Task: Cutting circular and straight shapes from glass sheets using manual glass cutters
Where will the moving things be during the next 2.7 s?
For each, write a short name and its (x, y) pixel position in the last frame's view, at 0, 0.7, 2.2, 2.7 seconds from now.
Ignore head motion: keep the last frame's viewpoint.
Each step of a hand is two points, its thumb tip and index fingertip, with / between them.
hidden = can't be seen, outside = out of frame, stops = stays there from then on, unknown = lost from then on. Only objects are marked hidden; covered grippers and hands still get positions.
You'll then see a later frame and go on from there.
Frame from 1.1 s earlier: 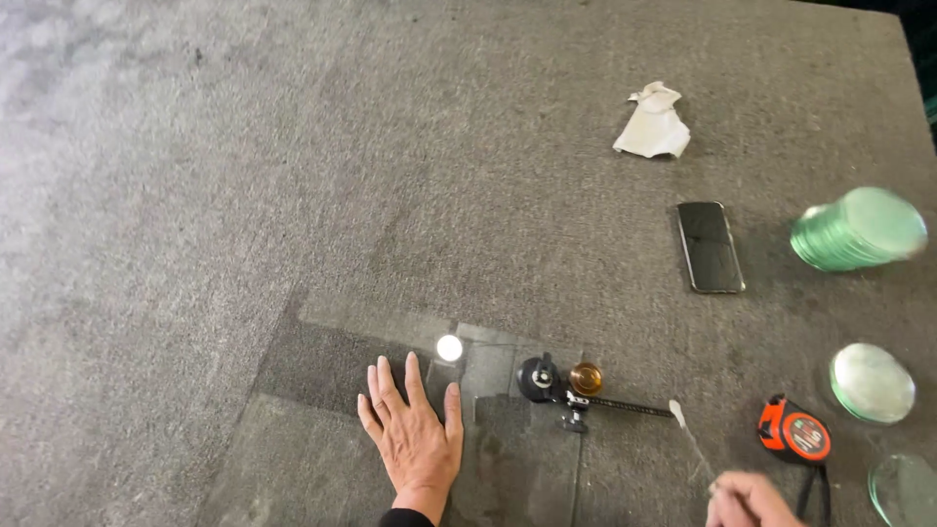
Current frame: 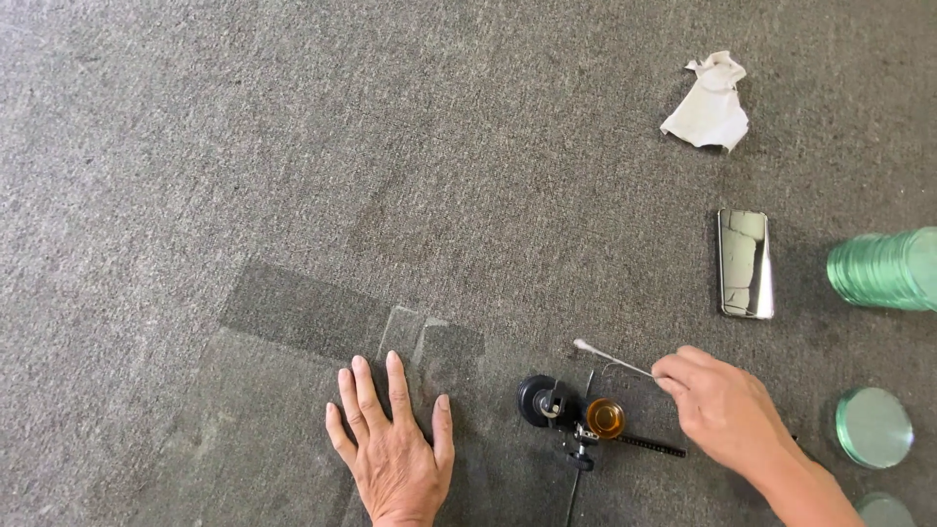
long white-tipped swab: (615, 360) (503, 427) (633, 457) (667, 478)
left hand: (442, 400)/(390, 356) (445, 398)/(392, 356) (644, 514)/(639, 514) (627, 433)/(637, 448)
right hand: (663, 383)/(655, 392) (503, 489)/(507, 490) (656, 489)/(663, 499) (695, 503)/(689, 503)

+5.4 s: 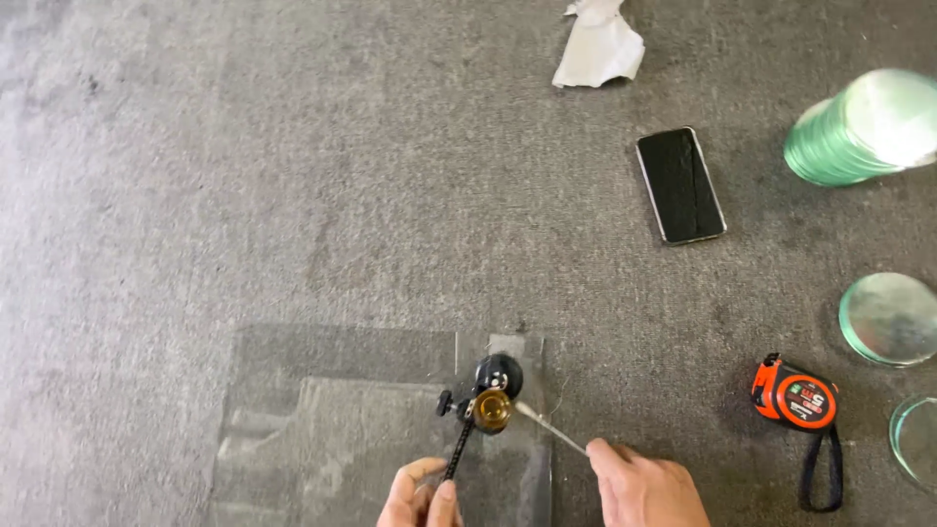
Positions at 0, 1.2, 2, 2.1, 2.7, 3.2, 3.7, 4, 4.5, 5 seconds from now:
black circle glass cutter with amber oil cup: hidden (489, 384) (503, 404) (509, 403) (548, 367) (555, 370) (556, 385) (511, 408) (454, 400) (442, 442)
long white-tipped swab: (553, 430) (931, 337) (824, 350) (824, 350) (824, 350) (824, 350) (824, 350) (824, 350) (824, 350) hidden
right hand: (603, 488)/(598, 469) (883, 396)/(871, 398) (528, 459)/(538, 488) (545, 441)/(552, 473) (599, 352)/(605, 347) (602, 360)/(604, 353) (601, 401)/(614, 403) (516, 471)/(529, 501) (453, 467)/(468, 480) (464, 437)/(394, 387)

